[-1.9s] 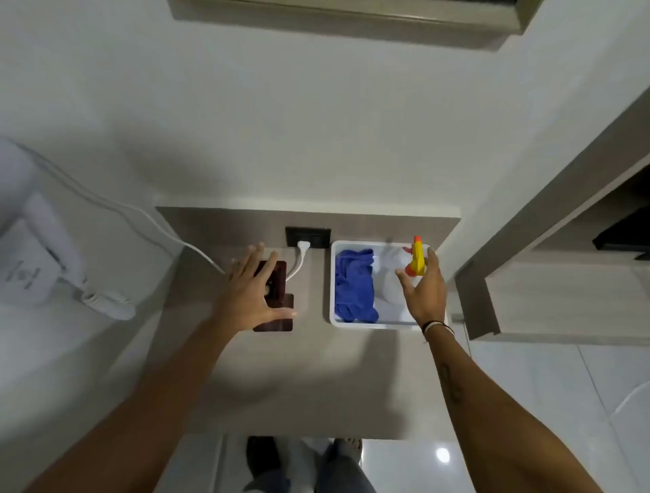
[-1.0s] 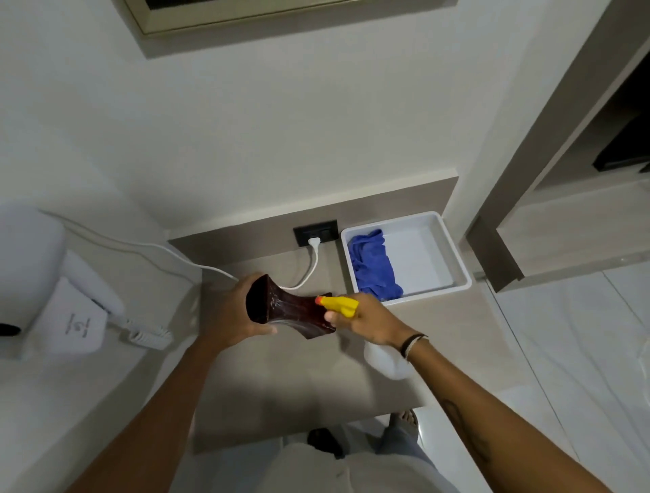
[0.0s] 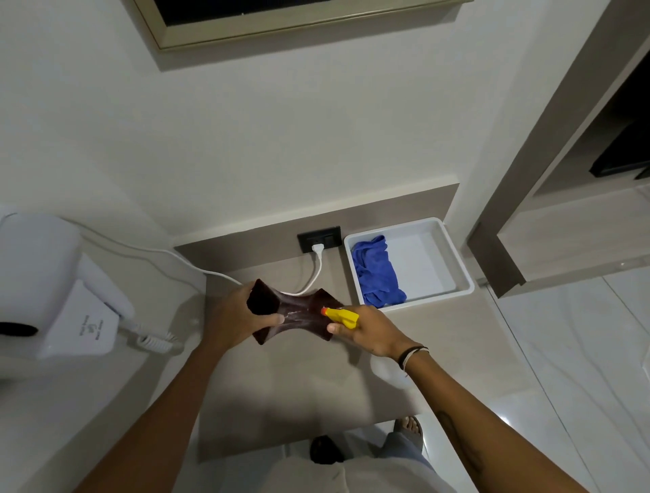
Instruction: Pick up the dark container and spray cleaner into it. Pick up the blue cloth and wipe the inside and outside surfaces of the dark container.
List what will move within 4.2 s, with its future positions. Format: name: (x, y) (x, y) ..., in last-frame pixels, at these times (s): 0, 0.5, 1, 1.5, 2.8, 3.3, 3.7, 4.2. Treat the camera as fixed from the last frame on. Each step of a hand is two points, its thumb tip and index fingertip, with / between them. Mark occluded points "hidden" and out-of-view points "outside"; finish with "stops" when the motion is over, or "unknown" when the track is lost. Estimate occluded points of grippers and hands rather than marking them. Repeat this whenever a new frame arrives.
white spray bottle with yellow trigger head: (373, 347) (370, 349) (375, 351) (371, 349) (401, 339) (422, 254) stops
left hand: (282, 321)/(269, 298) (280, 306)/(268, 283) (278, 324)/(266, 298) (280, 308)/(261, 282) (285, 313)/(273, 301) (303, 333)/(292, 282) (303, 335)/(290, 284) (309, 328)/(288, 284)
right hand: (328, 324)/(330, 314) (321, 330)/(330, 321) (331, 330)/(339, 322) (323, 331)/(332, 318) (362, 319)/(362, 295) (416, 244)/(418, 227) (418, 239)/(445, 218) (361, 271)/(360, 246)

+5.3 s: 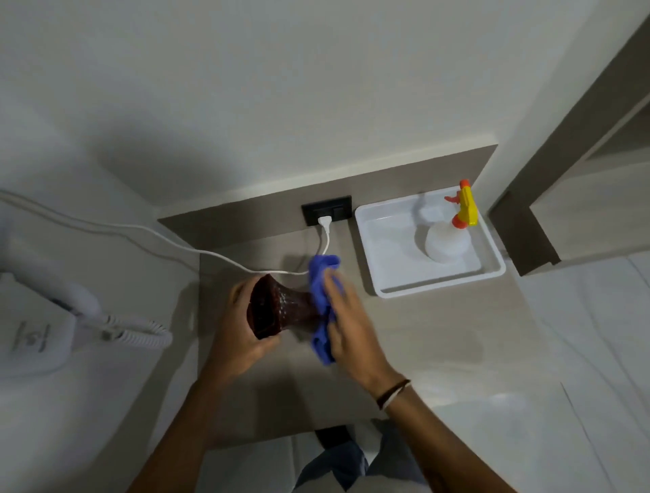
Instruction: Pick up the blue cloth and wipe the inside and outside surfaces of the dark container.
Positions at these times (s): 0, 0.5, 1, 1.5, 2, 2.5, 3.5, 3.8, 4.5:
dark red hourglass-shaped container: (288, 307) (299, 314) (285, 312) (297, 310) (290, 319) (299, 317) (298, 317) (294, 321) (303, 320)
blue cloth: (323, 305) (276, 308) (322, 303) (352, 325) (345, 312) (287, 301) (350, 316) (348, 333) (290, 308)
left hand: (281, 339)/(271, 279) (283, 343)/(275, 286) (276, 346)/(262, 287) (281, 333)/(267, 277) (264, 305)/(260, 295) (286, 350)/(273, 305) (285, 348)/(265, 291) (282, 317)/(251, 272) (287, 348)/(279, 289)
right hand: (333, 317)/(326, 272) (286, 338)/(277, 287) (324, 330)/(320, 284) (368, 318)/(362, 284) (358, 309)/(355, 272) (301, 338)/(290, 288) (356, 326)/(353, 291) (359, 326)/(350, 307) (299, 349)/(298, 298)

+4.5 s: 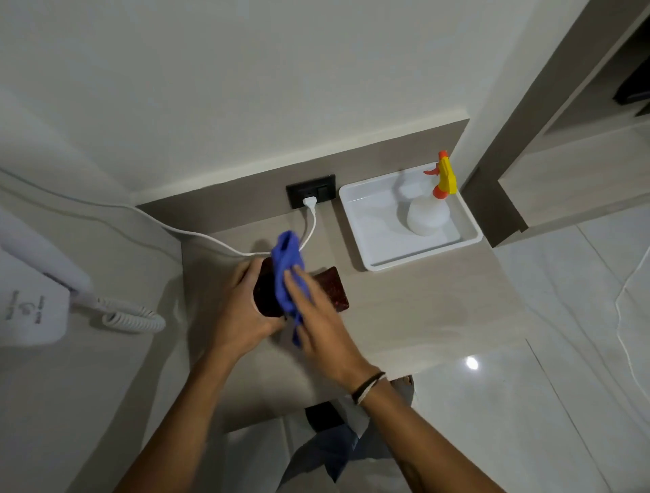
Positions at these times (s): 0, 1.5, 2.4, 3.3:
dark red hourglass-shaped container: (301, 292) (288, 296) (281, 285) (304, 279)
blue cloth: (287, 280) (339, 302) (313, 279) (345, 273)
left hand: (287, 320)/(273, 263) (285, 347)/(252, 248) (277, 311)/(256, 260) (299, 302)/(274, 247)
right hand: (300, 319)/(295, 269) (353, 298)/(343, 276) (301, 306)/(299, 261) (361, 283)/(347, 243)

